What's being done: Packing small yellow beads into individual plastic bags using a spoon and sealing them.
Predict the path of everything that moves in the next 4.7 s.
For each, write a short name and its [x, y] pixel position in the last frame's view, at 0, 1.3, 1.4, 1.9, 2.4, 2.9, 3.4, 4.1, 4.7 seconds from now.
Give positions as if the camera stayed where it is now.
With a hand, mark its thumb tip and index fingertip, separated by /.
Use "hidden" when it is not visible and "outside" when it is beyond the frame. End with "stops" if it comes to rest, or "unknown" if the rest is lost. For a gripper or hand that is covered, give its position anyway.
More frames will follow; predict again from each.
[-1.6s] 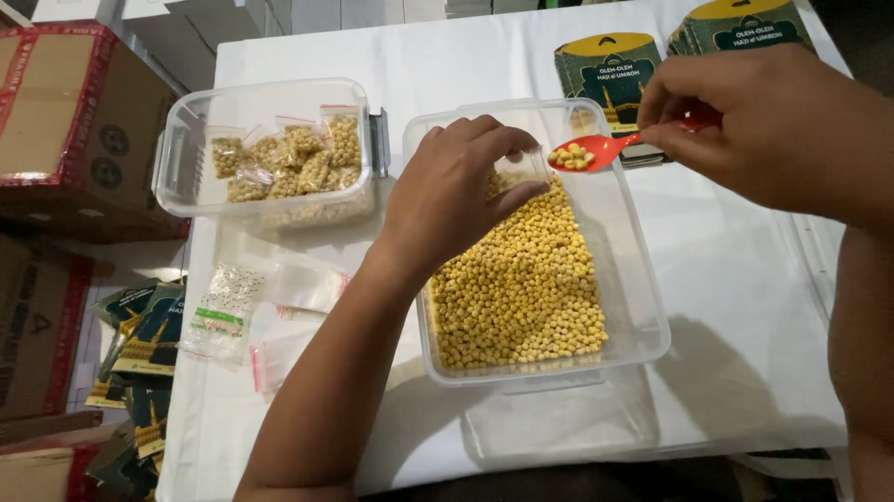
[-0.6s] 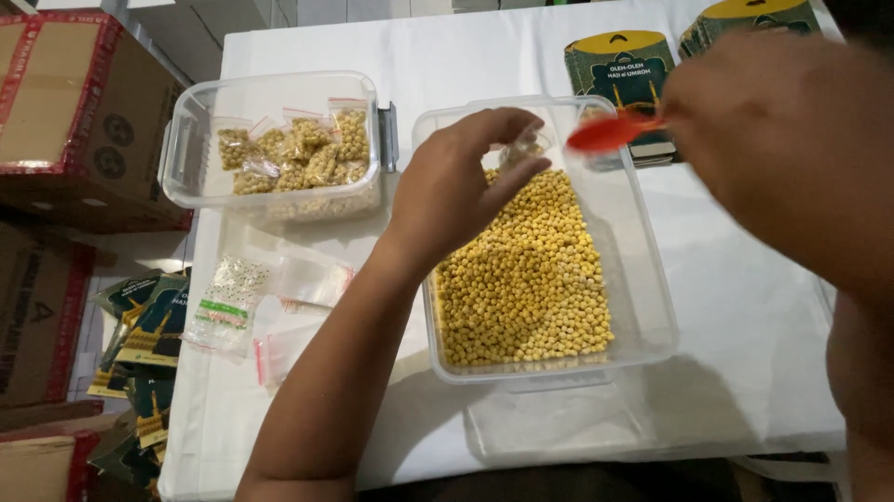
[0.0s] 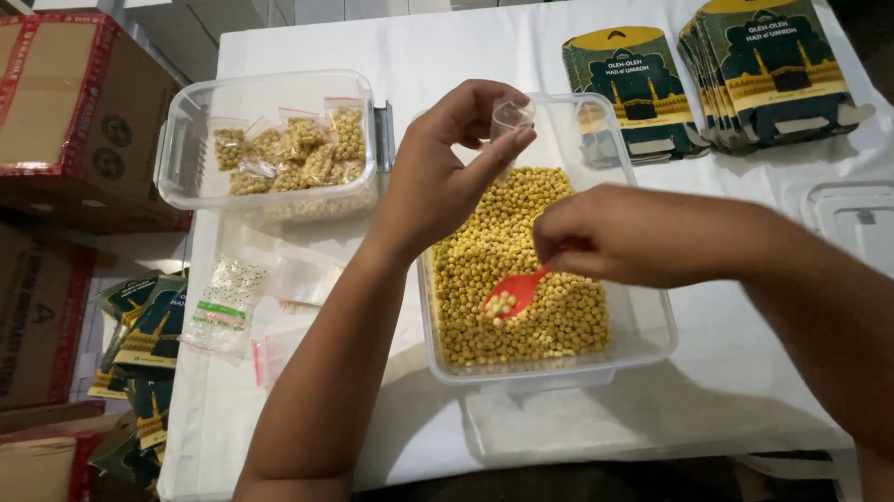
red plastic spoon: [531, 283] [541, 247] [523, 291] [567, 236] [623, 143] [614, 129] [609, 123] [570, 220] [516, 280]
small clear zip bag: [508, 128] [517, 141] [519, 141] [503, 143] [513, 165] [516, 165] [518, 168] [510, 161] [522, 164]
left hand: [529, 134]/[526, 109] [538, 153]/[522, 121] [539, 148]/[522, 121] [538, 146]/[517, 112] [551, 178]/[533, 138] [552, 179]/[533, 138] [549, 179]/[533, 141] [547, 155]/[508, 152] [520, 133]/[510, 145]
right hand: [551, 271]/[557, 281] [569, 241]/[556, 237] [556, 282]/[548, 285] [598, 230]/[597, 233] [661, 141]/[663, 133] [656, 113]/[661, 112] [651, 101]/[663, 107] [594, 208]/[589, 214] [548, 133]/[555, 141]

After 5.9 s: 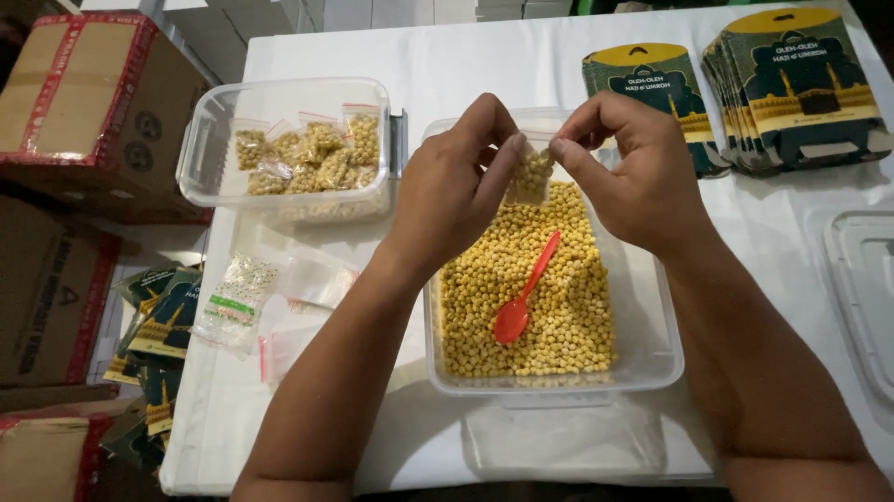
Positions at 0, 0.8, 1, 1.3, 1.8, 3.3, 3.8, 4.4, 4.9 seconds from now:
small clear zip bag: [531, 170] [254, 159] [266, 174] [278, 178] [267, 181] stops
small clear zip bag: hidden hidden hidden hidden hidden hidden [276, 363] [275, 274] [522, 146]
left hand: [521, 140]/[505, 149] [260, 153]/[242, 123] [264, 168]/[264, 193] [288, 184]/[269, 217] [319, 372]/[311, 339] [280, 341]/[270, 361] [259, 391]/[273, 381] [295, 265]/[309, 243] [507, 158]/[520, 120]
right hand: [557, 141]/[565, 148] [527, 173]/[526, 143] [523, 181]/[523, 154] [523, 186]/[524, 168] [515, 200]/[520, 177] [508, 232]/[515, 215] [512, 228]/[517, 202] [505, 230]/[510, 210] [542, 158]/[538, 161]

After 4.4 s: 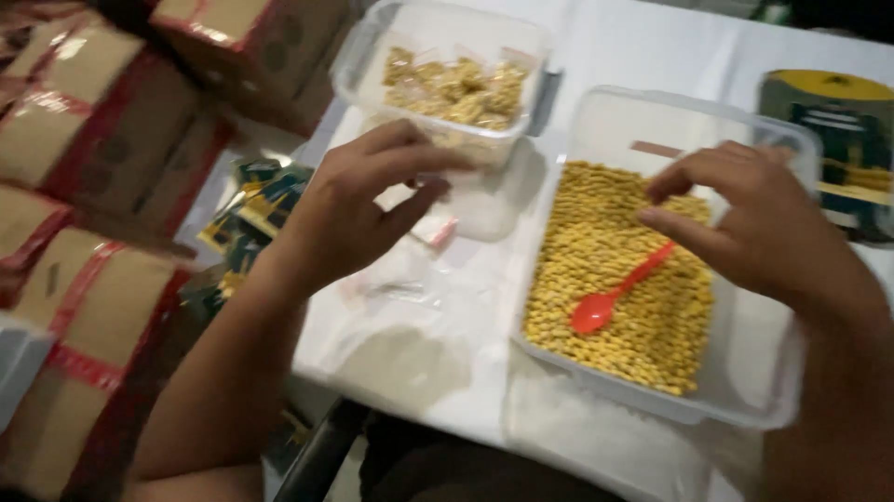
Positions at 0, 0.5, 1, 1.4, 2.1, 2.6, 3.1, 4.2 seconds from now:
small clear zip bag: [430, 181] [717, 135] [711, 150] [718, 153] [707, 174] [715, 171] [752, 165] [687, 149]
left hand: [447, 180]/[474, 161] [695, 143]/[738, 103] [729, 135]/[693, 133] [727, 154]/[726, 145] [700, 172]/[699, 167] [704, 174]/[703, 169] [731, 187]/[785, 133] [717, 186]/[704, 134]
right hand: [641, 223]/[650, 204] [729, 156]/[720, 158] [706, 162]/[717, 175] [709, 164]/[710, 172] [703, 171]/[707, 178] [712, 157]/[718, 170] [731, 153]/[751, 181] [665, 295]/[642, 286]

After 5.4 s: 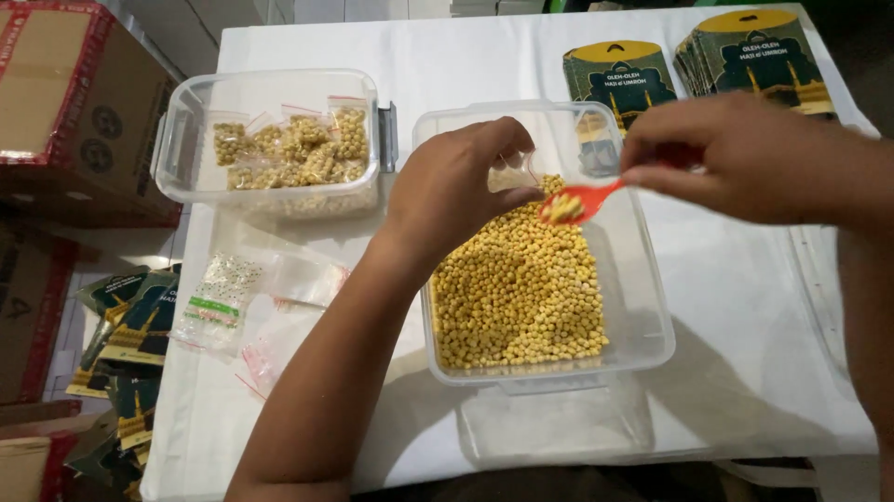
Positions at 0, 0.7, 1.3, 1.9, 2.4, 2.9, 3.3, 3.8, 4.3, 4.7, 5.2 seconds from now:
red plastic spoon: [603, 192] [617, 153] [595, 182] [524, 277] [626, 139] [620, 133] [608, 140] [527, 299] [549, 267] [631, 142] [610, 131]
small clear zip bag: [513, 173] [523, 179] [511, 154] [509, 141] [518, 162] [519, 167] [521, 170] [518, 155] [509, 144] [514, 160] [521, 165]
left hand: [542, 203]/[523, 154] [557, 214]/[530, 159] [546, 176]/[517, 131] [551, 158]/[513, 116] [554, 189]/[525, 137] [559, 203]/[528, 142] [559, 205]/[530, 145] [555, 182]/[518, 132] [552, 166]/[518, 118] [557, 188]/[527, 137] [561, 199]/[527, 138]
right hand: [634, 186]/[631, 185] [639, 138]/[652, 142] [624, 166]/[629, 183] [545, 261]/[544, 272] [665, 129]/[661, 120] [651, 121]/[659, 120] [626, 132]/[656, 133] [550, 288]/[547, 291] [570, 258]/[571, 265] [676, 136]/[661, 124] [647, 113]/[651, 127]

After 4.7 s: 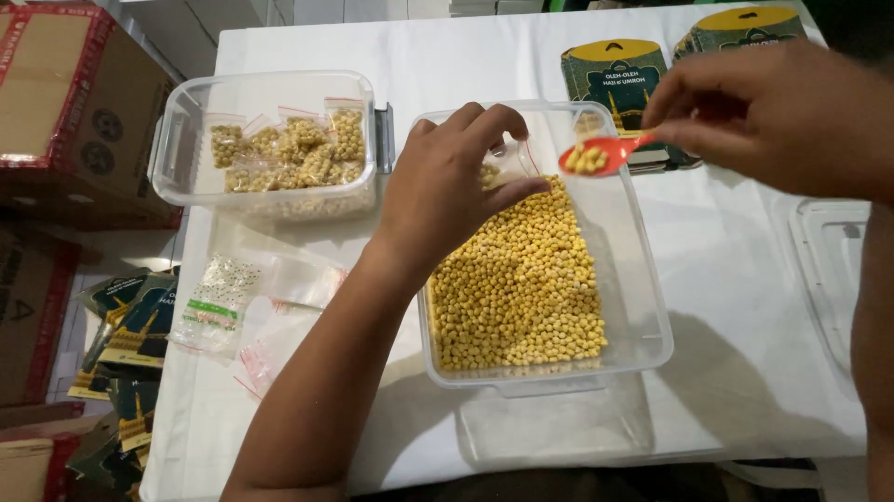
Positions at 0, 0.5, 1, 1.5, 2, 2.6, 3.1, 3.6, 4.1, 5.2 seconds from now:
red plastic spoon: [624, 146] [599, 136] [573, 185] [506, 277] [491, 315] [603, 187] [612, 144] [617, 129] [607, 142] [527, 289]
small clear zip bag: [507, 165] [514, 169] [509, 149] [508, 140] [499, 143] [505, 161] [513, 171] [513, 155] [514, 175] [508, 146]
left hand: [551, 192]/[520, 141] [555, 204]/[520, 142] [546, 172]/[509, 126] [540, 158]/[503, 117] [540, 159]/[503, 116] [551, 193]/[521, 132] [551, 207]/[532, 145] [545, 178]/[522, 131] [551, 209]/[524, 153] [533, 166]/[517, 123]
right hand: [671, 139]/[655, 126] [640, 116]/[644, 130] [611, 184]/[605, 195] [528, 270]/[527, 278] [514, 305]/[520, 317] [638, 184]/[624, 184] [654, 135]/[651, 133] [662, 118]/[661, 114] [647, 130]/[650, 125] [548, 281]/[557, 291]

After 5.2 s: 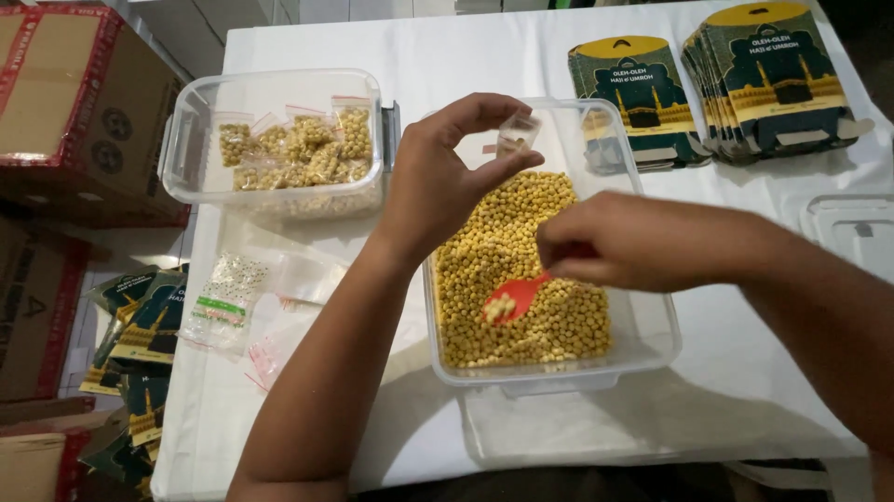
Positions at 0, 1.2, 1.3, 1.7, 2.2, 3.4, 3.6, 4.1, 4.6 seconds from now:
red plastic spoon: [532, 286] [608, 153] [603, 165] [510, 287] stops
small clear zip bag: [514, 141] [519, 164] [515, 167] [513, 183] [525, 155] [532, 159] [526, 159] [513, 132] hidden
left hand: [539, 162]/[523, 118] [547, 190]/[522, 144] [546, 190]/[520, 149] [548, 189]/[502, 152] [519, 132]/[515, 135] [529, 142]/[520, 145] [518, 139]/[514, 140] [520, 151]/[497, 106] [202, 66]/[165, 25]
right hand: [554, 277]/[563, 287] [644, 150]/[654, 150] [635, 171]/[635, 166] [537, 193]/[542, 161] [556, 120]/[558, 130] [532, 141]/[539, 143] [540, 137]/[548, 137] [540, 113]/[549, 122] [512, 170]/[507, 129]

